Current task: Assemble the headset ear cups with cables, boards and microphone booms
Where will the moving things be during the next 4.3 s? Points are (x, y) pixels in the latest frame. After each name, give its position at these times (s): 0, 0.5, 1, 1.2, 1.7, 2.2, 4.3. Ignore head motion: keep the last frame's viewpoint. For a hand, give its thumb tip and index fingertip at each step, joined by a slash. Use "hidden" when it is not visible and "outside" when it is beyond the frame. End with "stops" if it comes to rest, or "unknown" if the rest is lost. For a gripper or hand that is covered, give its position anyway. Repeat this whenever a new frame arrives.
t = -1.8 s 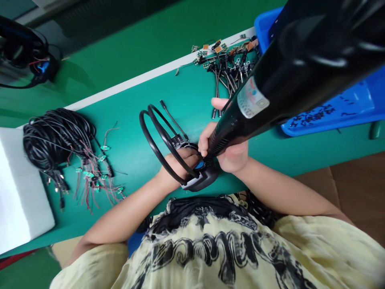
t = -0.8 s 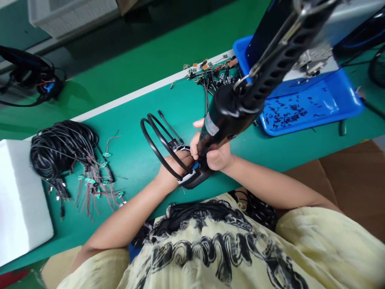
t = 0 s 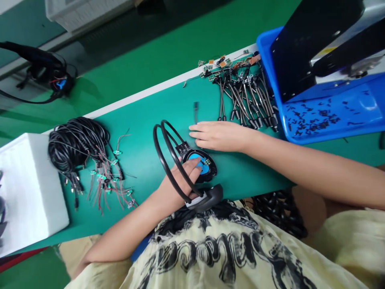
black headset with blue ear cup: (189, 170) (189, 170) (185, 171) (184, 170) (181, 171) (184, 172) (202, 176)
flexible microphone boom: (196, 120) (223, 175) (228, 183) (227, 184) (224, 182) (225, 180) (180, 118)
left hand: (198, 184)/(202, 170) (198, 183)/(210, 170) (200, 188)/(208, 174) (198, 189)/(209, 178) (200, 189)/(209, 181) (201, 188)/(209, 178) (96, 193)/(106, 175)
right hand: (201, 143)/(199, 143) (242, 184)/(226, 171) (229, 190)/(217, 176) (228, 189)/(217, 177) (226, 190)/(215, 176) (225, 189)/(214, 176) (245, 178)/(235, 152)

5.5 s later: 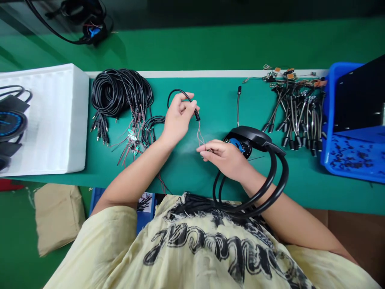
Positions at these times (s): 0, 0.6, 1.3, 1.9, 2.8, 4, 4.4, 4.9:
black headset with blue ear cup: (250, 165) (250, 165) (250, 165) (250, 165) (250, 165) (247, 156) (245, 161) (238, 157)
coiled black cable with circuit board: (161, 128) (162, 135) (172, 123) (173, 123) (175, 124) (185, 123) stops
flexible microphone boom: (238, 106) (238, 106) (238, 106) (238, 106) (238, 106) (237, 100) (238, 99) (228, 98)
left hand: (196, 100)/(194, 94) (172, 130)/(171, 125) (209, 145)/(215, 143) (205, 151)/(202, 152) (215, 161)/(219, 148) (243, 158)/(244, 152) (241, 154)/(242, 148) (242, 149)/(242, 142)
right hand: (201, 153)/(199, 153) (209, 155)/(207, 146) (215, 152)/(212, 145) (214, 152)/(215, 145) (217, 151)/(214, 145) (265, 139)/(259, 125) (250, 157)/(253, 142) (244, 153)/(244, 140)

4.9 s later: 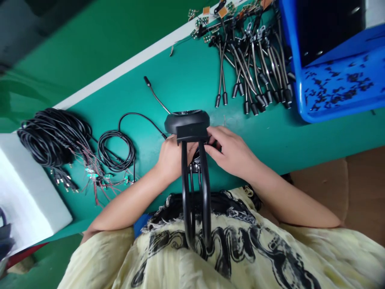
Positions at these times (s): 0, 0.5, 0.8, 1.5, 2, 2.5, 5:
black headset with blue ear cup: (191, 161) (188, 157) (186, 157) (182, 162) (180, 149) (183, 155) (182, 156)
black electric screwdriver: (331, 28) (331, 28) (331, 28) (331, 28) hidden hidden outside
left hand: (200, 143)/(200, 133) (198, 141)/(197, 132) (199, 142)/(198, 133) (197, 140)/(196, 132) (192, 141)/(193, 133) (197, 139)/(194, 132) (197, 138)/(196, 135)

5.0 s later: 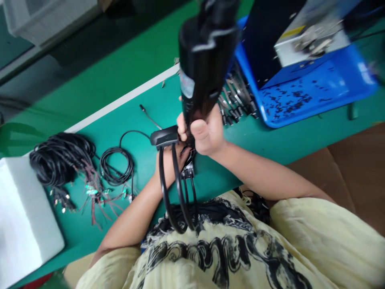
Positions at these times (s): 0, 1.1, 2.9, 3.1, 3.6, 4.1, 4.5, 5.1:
black headset with blue ear cup: (173, 165) (172, 167) (170, 168) (177, 167) (179, 170) (180, 168) (180, 167) (177, 169)
black electric screwdriver: (205, 60) (313, 58) (194, 66) (319, 29) stops

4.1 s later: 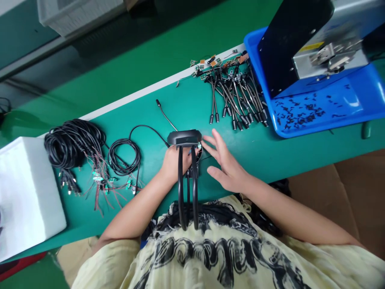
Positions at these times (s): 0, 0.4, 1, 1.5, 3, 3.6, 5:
black headset with blue ear cup: (186, 165) (187, 163) (183, 165) (189, 165) (190, 149) (179, 153) (200, 99)
coiled black cable with circuit board: (125, 156) (125, 156) (125, 156) (125, 156) (125, 156) (125, 156) (110, 133)
flexible microphone boom: (166, 116) (166, 116) (166, 116) (166, 116) (156, 112) (157, 108) hidden
left hand: (199, 149)/(195, 144) (198, 149)/(195, 143) (198, 149)/(193, 142) (197, 156)/(193, 147) (192, 151)/(195, 128) (192, 157)/(183, 124) (74, 114)/(84, 124)
right hand: (206, 168)/(213, 129) (208, 162)/(213, 127) (207, 161)/(213, 126) (200, 164)/(197, 147) (190, 146)/(191, 149) (185, 129)/(185, 127) (172, 105)/(169, 108)

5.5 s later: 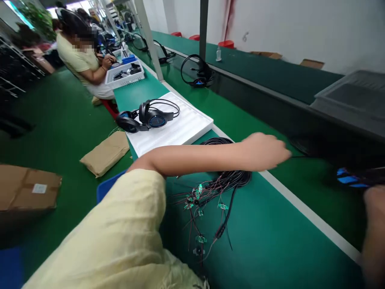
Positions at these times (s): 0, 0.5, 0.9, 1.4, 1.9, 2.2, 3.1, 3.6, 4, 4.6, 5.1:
black headset with blue ear cup: (158, 114) (173, 89) hidden outside outside outside outside outside outside outside outside
left hand: (274, 159)/(276, 155) (180, 122)/(181, 105) unknown

